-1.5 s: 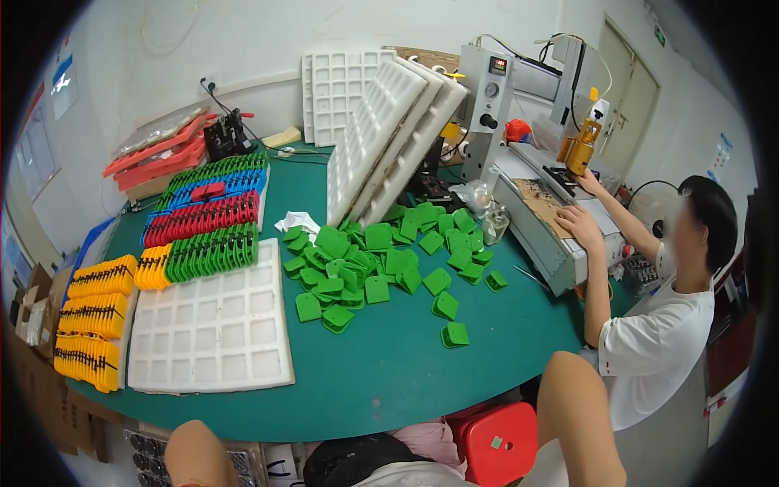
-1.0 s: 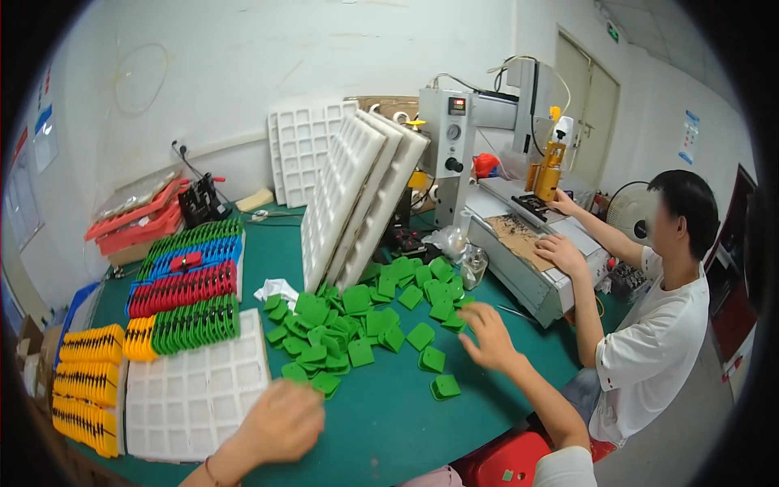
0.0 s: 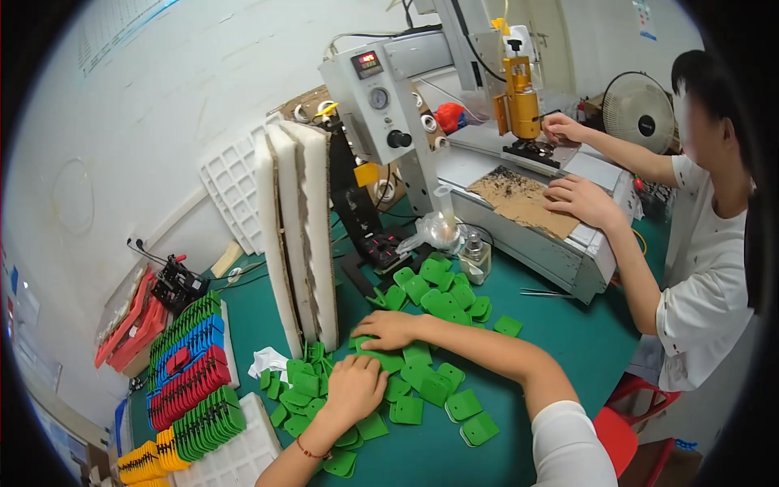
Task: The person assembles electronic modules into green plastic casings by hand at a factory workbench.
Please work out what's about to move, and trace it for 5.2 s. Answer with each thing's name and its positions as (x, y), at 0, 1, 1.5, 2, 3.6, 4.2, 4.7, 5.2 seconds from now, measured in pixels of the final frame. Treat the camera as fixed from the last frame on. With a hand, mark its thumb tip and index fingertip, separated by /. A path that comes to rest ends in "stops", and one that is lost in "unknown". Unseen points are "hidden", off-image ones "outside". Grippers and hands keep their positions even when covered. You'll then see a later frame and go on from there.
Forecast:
pile of green plastic clips: (387, 365) (376, 375) (383, 386) (387, 384) (387, 384) (402, 371) (396, 369) (403, 389)
left hand: (385, 374)/(376, 363) outside/(341, 486) outside outside unknown
right hand: (362, 351)/(354, 336) (326, 305)/(317, 301) (387, 343)/(376, 354) (355, 287)/(356, 268) (382, 217)/(385, 234) (405, 270)/(417, 269) (387, 319)/(388, 304) (373, 336)/(373, 337)

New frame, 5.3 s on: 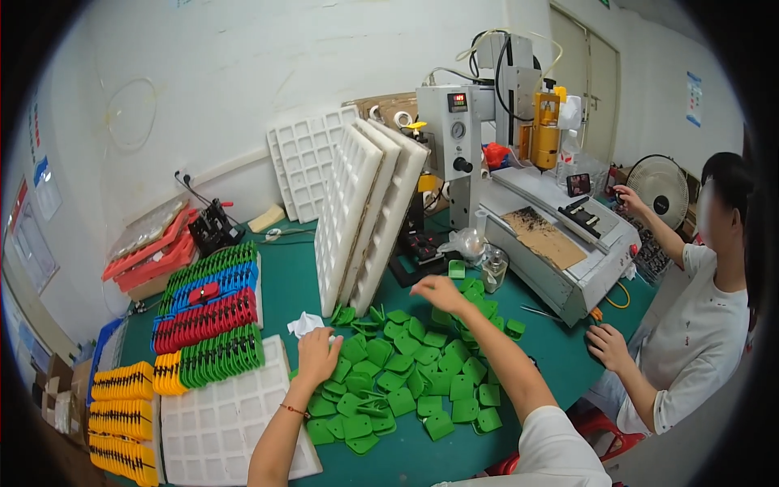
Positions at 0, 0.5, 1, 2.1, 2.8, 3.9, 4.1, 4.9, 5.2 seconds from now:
round black electronic module: (531, 368) (531, 368) (531, 368) (377, 450) (363, 439) (371, 438) stops
crumpled white cloth: (306, 325) (305, 320) (305, 303) stops
left hand: (341, 340)/(333, 332) (301, 313)/(298, 304) (337, 325)/(335, 316) (355, 430)/(383, 423) (343, 430)/(366, 423) (359, 440)/(369, 419) (360, 441)/(369, 420) stops
right hand: (414, 294)/(414, 294) (440, 293)/(444, 275) (478, 358)/(472, 339) (393, 457)/(385, 422) (391, 449)/(375, 423) (393, 444)/(380, 433) stops

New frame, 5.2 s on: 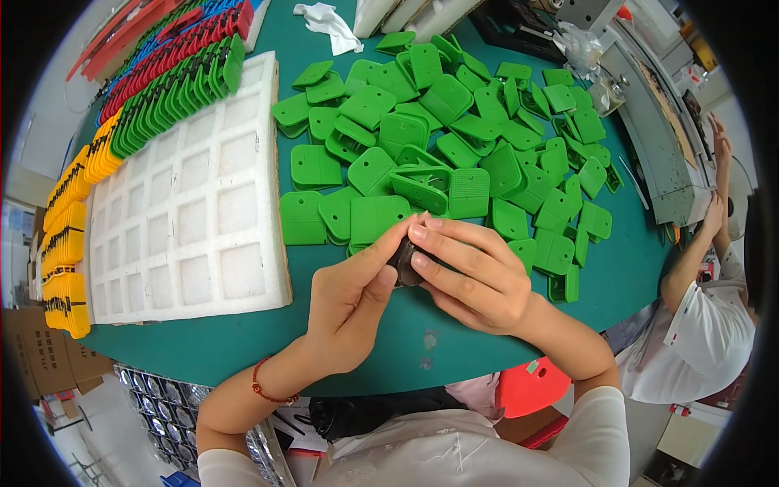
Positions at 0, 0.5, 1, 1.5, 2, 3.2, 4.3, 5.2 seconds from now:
round black electronic module: (408, 262) (421, 273) (428, 299) (428, 291) (418, 292) (421, 283) (391, 249) (374, 217)
green plastic clip: (420, 190) (420, 190) (420, 190) (420, 190) (420, 190) (420, 190) (420, 190) (418, 231)
left hand: (388, 266)/(406, 218) (405, 283)/(413, 257) (397, 291)/(415, 278) (427, 303)/(419, 280) (411, 292)/(412, 275) (411, 292)/(413, 270) (389, 255)/(397, 239) (369, 240)/(346, 207)
right hand: (436, 278)/(424, 253) (433, 290)/(445, 249) (427, 307)/(436, 279) (440, 292)/(443, 268) (437, 297)/(438, 276) (427, 301)/(440, 256) (437, 217)/(450, 191) (449, 249)/(456, 215)

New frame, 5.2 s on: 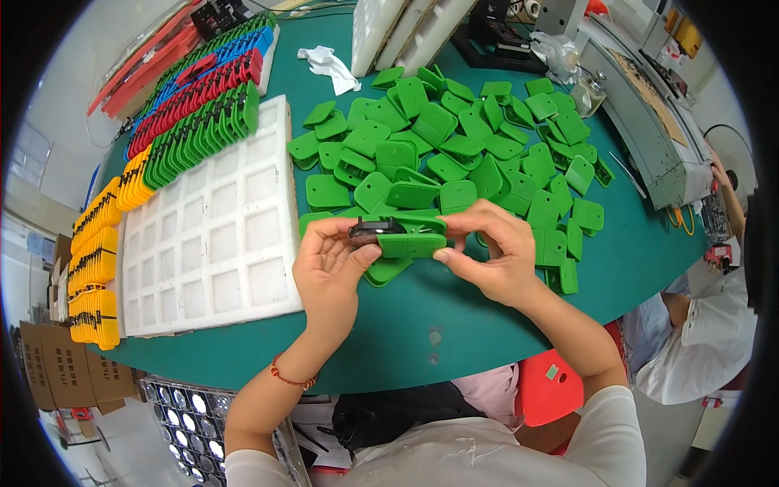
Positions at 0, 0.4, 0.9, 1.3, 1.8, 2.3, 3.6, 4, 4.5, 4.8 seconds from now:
round black electronic module: (376, 230) (356, 231) (412, 268) (401, 261) (325, 232) hidden hidden hidden hidden hidden
round black electronic module: hidden hidden hidden hidden hidden hidden (609, 228) (510, 221) (400, 257) (404, 238)
green plastic clip: (411, 237) (351, 271) (392, 303) (397, 302) (341, 273) hidden hidden hidden hidden hidden
green plastic clip: (423, 232) (423, 233) (464, 225) (440, 259) (361, 202) (260, 81) hidden hidden hidden hidden
left hand: (373, 249)/(352, 223) (339, 223)/(345, 206) (415, 288)/(401, 241) (423, 293)/(408, 240) (352, 237)/(330, 186) (265, 91)/(259, 70) (270, 131)/(285, 112) (403, 245)/(434, 234) (363, 220)/(405, 231) (368, 225)/(406, 208)
right hand: (442, 252)/(443, 221) (424, 268)/(424, 218) (477, 208)/(487, 225) (459, 229)/(466, 247) (457, 251)/(436, 227) (433, 276)/(426, 250) (596, 236)/(623, 207) (506, 256)/(531, 177) (430, 279)/(418, 226) (434, 268)/(431, 213)

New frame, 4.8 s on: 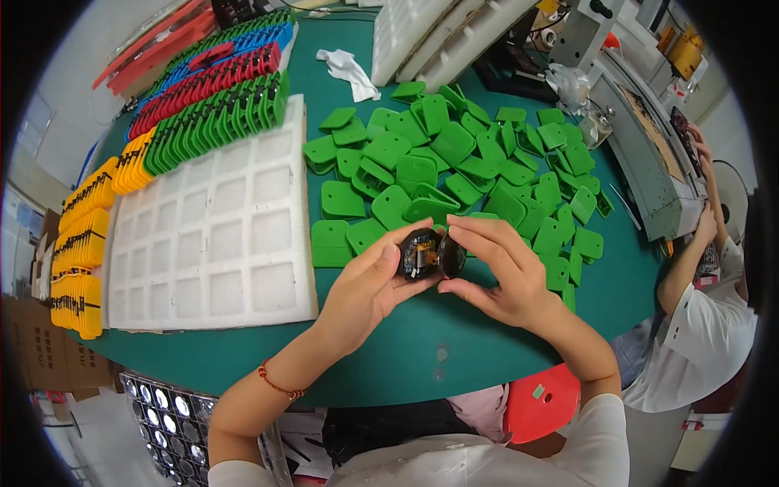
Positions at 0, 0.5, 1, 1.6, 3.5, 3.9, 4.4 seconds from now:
round black electronic module: (425, 256) (438, 272) (435, 280) (435, 281) (440, 316) (428, 297) (427, 292)
left hand: (392, 239)/(426, 225) (421, 276)/(436, 230) (426, 283)/(435, 233) (425, 285)/(434, 234) (434, 323)/(428, 311) (433, 303)/(435, 279) (424, 293)/(421, 279)
right hand: (448, 287)/(456, 233) (444, 303)/(452, 260) (450, 299)/(449, 266) (450, 299)/(447, 266) (445, 328)/(455, 306) (430, 340)/(452, 277) (439, 308)/(446, 285)

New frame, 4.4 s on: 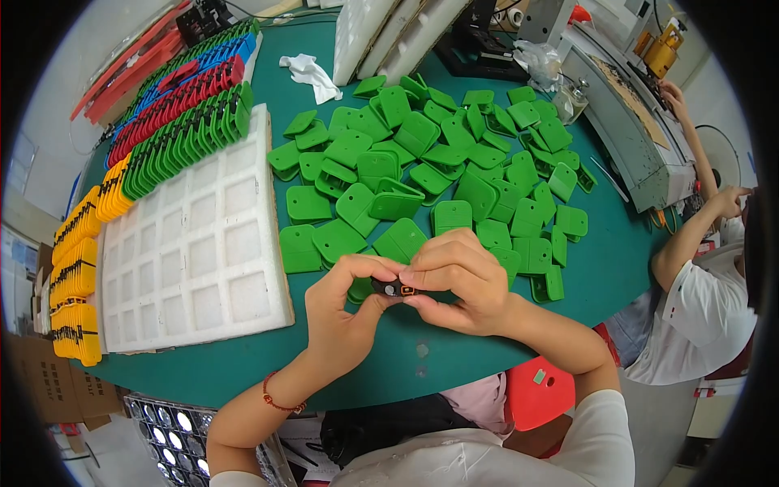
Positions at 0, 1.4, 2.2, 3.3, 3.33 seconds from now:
round black electronic module: (394, 287) (350, 249) (374, 257) (341, 245) (351, 251)
green plastic clip: (399, 241) (429, 238) (415, 249) (361, 291) (367, 297)
green plastic clip: (360, 289) (360, 289) (360, 289) (439, 216) (443, 210)
left hand: (393, 288)/(387, 274) (356, 258)/(336, 239) (369, 271)/(360, 248) (354, 251)/(344, 225) (373, 266)/(358, 232)
right hand: (409, 303)/(410, 278) (441, 247)/(455, 218) (422, 260)/(448, 234) (435, 232)/(442, 190) (440, 226)/(447, 183)

